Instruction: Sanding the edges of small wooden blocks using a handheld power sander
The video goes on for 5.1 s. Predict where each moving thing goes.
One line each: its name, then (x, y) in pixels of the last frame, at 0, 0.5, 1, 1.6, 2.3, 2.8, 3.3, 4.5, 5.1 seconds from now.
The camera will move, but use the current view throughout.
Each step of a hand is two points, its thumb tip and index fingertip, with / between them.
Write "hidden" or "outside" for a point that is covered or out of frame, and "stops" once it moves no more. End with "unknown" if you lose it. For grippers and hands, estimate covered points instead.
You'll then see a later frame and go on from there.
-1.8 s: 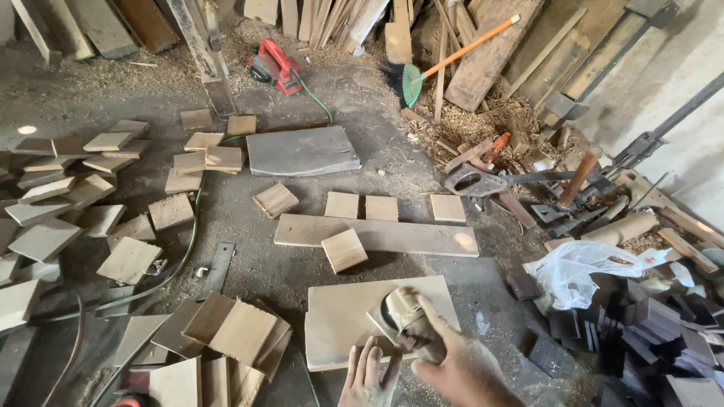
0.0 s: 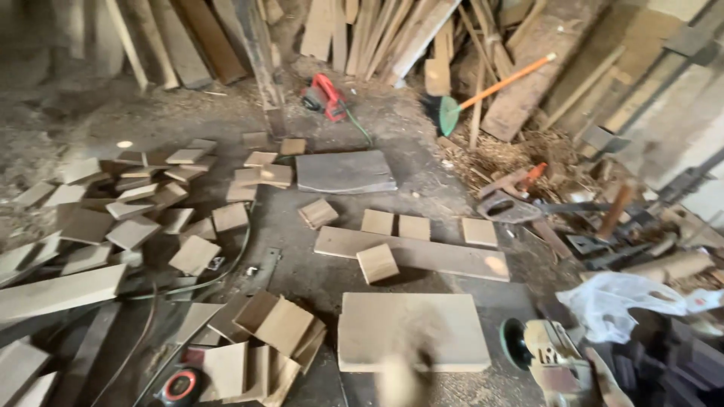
handheld power sander: hidden hidden (532, 347) (498, 329) (460, 338) (462, 327) (488, 324) (492, 323) (502, 323)
small square wooden block: (284, 326) (292, 314) (441, 328) (447, 338) (428, 340) (436, 344) (444, 339) stops
left hand: (403, 337)/(398, 330) (308, 309)/(291, 296) (437, 337)/(432, 324) (438, 349)/(441, 343) stops

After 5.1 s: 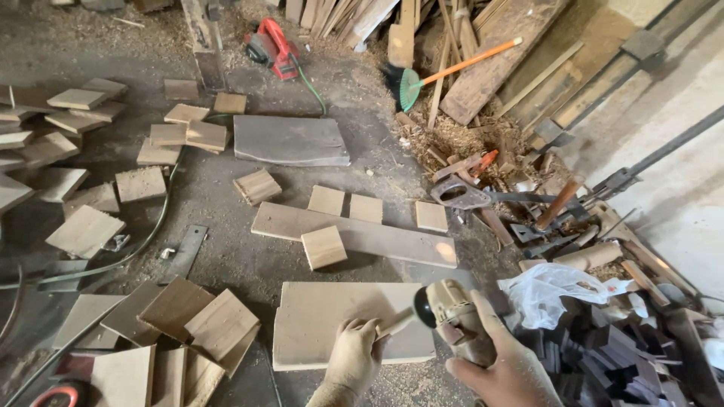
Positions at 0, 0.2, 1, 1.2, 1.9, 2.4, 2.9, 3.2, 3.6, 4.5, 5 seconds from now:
handheld power sander: (455, 320) (481, 321) (477, 336) (466, 328) (412, 330) (431, 322) (454, 318) (414, 331) (476, 321) (473, 326) (468, 325)
small square wooden block: (394, 326) (399, 327) (399, 331) (397, 327) (379, 331) (389, 328) (397, 324) (378, 334) (401, 330) (412, 332) (411, 333)
left hand: (384, 338)/(385, 332) (385, 339)/(387, 330) (388, 340)/(389, 331) (388, 340)/(389, 330) (385, 336)/(389, 330) (385, 336)/(387, 326) (388, 335)/(387, 326) (384, 336)/(390, 326) (386, 342)/(390, 331) (400, 343)/(401, 338) (397, 341)/(401, 333)
right hand: (455, 371)/(477, 293) (472, 368)/(504, 300) (468, 388)/(501, 316) (459, 378)/(487, 307) (417, 383)/(429, 308) (433, 375)/(454, 295) (449, 368)/(475, 292) (420, 382)/(433, 306) (470, 369)/(501, 298) (468, 377)/(498, 308) (463, 375)/(487, 306)

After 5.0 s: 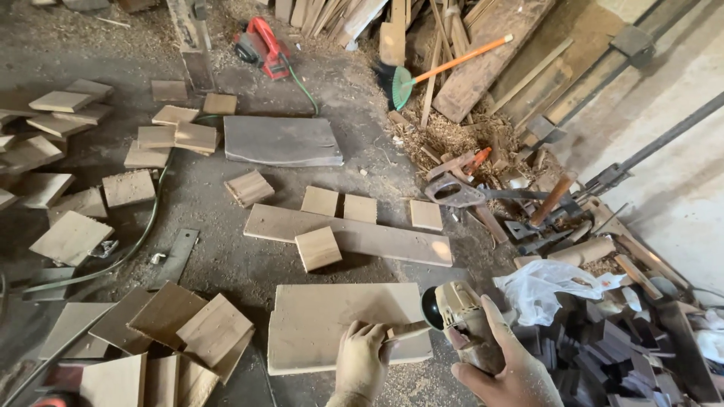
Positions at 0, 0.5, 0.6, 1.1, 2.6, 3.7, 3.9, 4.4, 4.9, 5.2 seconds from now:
handheld power sander: (464, 324) (430, 331) (423, 332) (433, 329) (436, 332) (483, 325) (469, 321) (446, 320) (425, 326) (446, 322)
small square wooden block: (406, 332) (390, 333) (387, 337) (393, 335) (394, 337) (402, 322) (400, 323) (394, 328) (386, 331) (394, 325)
right hand: (460, 375)/(483, 304) (430, 390)/(442, 310) (426, 393)/(435, 310) (436, 383)/(453, 304) (437, 386)/(460, 305) (471, 377)/(508, 306) (463, 371)/(492, 300) (442, 368)/(466, 295) (426, 378)/(449, 299) (442, 371)/(467, 291)

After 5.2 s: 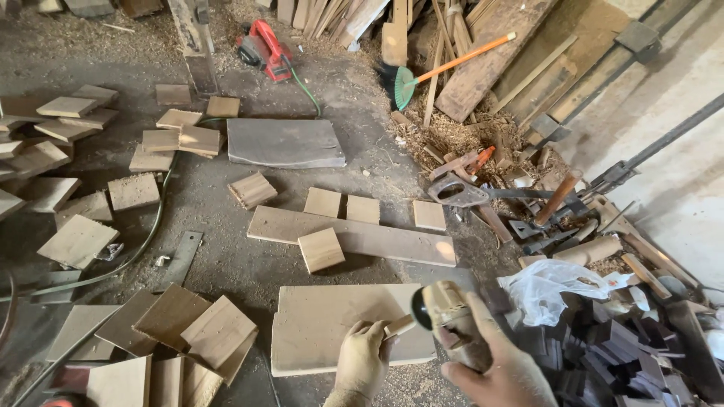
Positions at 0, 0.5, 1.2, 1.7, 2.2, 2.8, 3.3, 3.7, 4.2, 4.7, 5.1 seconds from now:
handheld power sander: (451, 323) (462, 317) (477, 315) (489, 338) (495, 344) (455, 330) (445, 329) (408, 326) (439, 329) (404, 329) (442, 331)
left hand: (393, 336)/(391, 329) (392, 339)/(392, 330) (393, 342)/(393, 334) (403, 343)/(391, 345) (390, 342)/(375, 319) (402, 372)/(394, 357) (418, 391)/(395, 349) (393, 372)/(394, 354) (389, 370)/(394, 355) (393, 368)/(384, 357) (388, 375)/(395, 357)
right hand: (447, 373)/(472, 292) (458, 371)/(482, 290) (468, 359)/(503, 285) (480, 386)/(514, 323) (484, 389)/(515, 323) (444, 375)/(480, 312) (440, 372)/(467, 314) (407, 369)/(433, 301) (433, 371)/(463, 307) (408, 374)/(427, 299) (436, 373)/(466, 309)

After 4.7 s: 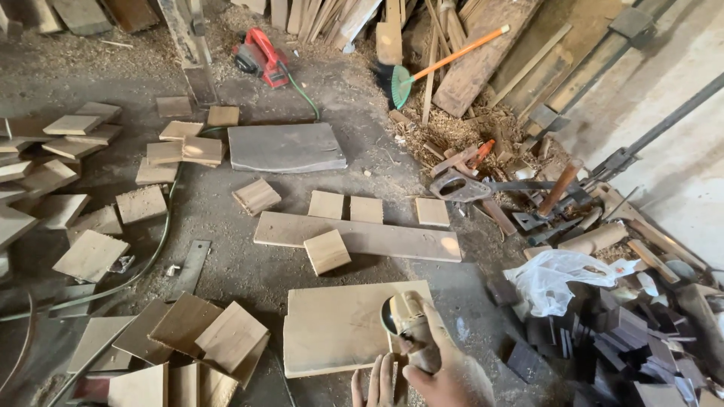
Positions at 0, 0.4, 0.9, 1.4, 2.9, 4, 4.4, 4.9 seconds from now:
handheld power sander: (411, 328) (448, 328) (440, 329) (434, 318) (416, 340) (450, 321) (513, 329) (524, 355)
small square wooden block: (405, 335) (410, 335) (410, 334) (409, 336) (408, 338) (412, 332) (415, 333) (425, 339)
left hand: (403, 367)/(394, 356) (399, 374)/(404, 355) (399, 377)/(405, 358) (402, 375)/(404, 360) (401, 372)/(394, 361) (411, 391)/(405, 356) (427, 372)/(404, 335) (443, 362)/(403, 307)
right hand: (417, 372)/(432, 297) (445, 370)/(471, 305) (437, 369)/(465, 302) (432, 355)/(457, 291) (423, 388)/(437, 314) (446, 361)/(474, 298) (502, 371)/(527, 307) (509, 398)/(549, 345)

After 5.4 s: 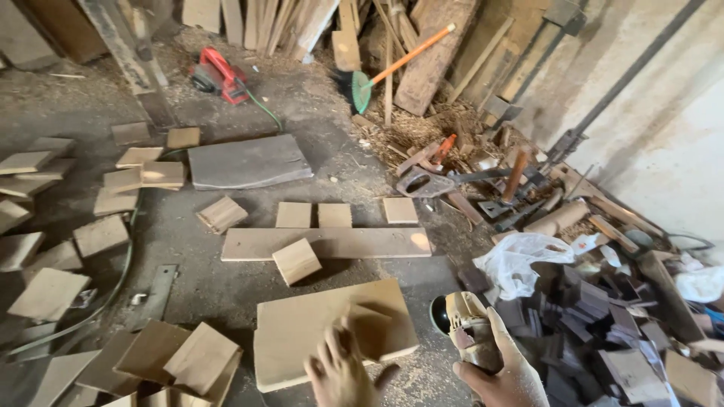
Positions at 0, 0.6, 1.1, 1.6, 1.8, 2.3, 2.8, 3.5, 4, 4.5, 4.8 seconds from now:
handheld power sander: (469, 328) (416, 317) (396, 316) (391, 311) (406, 310) (378, 311) (440, 300) (502, 329) (495, 332) stops
left hand: (398, 364)/(341, 323) (384, 371)/(378, 346) (373, 365)/(376, 344) (371, 364)/(376, 343) (375, 364)/(375, 344) (372, 364)/(373, 346) (367, 379)/(366, 357) (393, 347)/(357, 336) (409, 340)/(360, 332) (381, 351)/(336, 315) (373, 351)/(348, 320)
right hand: (460, 372)/(487, 314) (417, 357)/(437, 296) (398, 358)/(413, 292) (393, 352)/(410, 284) (405, 349)/(422, 285) (384, 353)/(391, 286) (437, 343)/(455, 274) (493, 371)/(524, 316) (487, 376)/(521, 319) (488, 379)/(523, 325) (482, 381)/(515, 325)

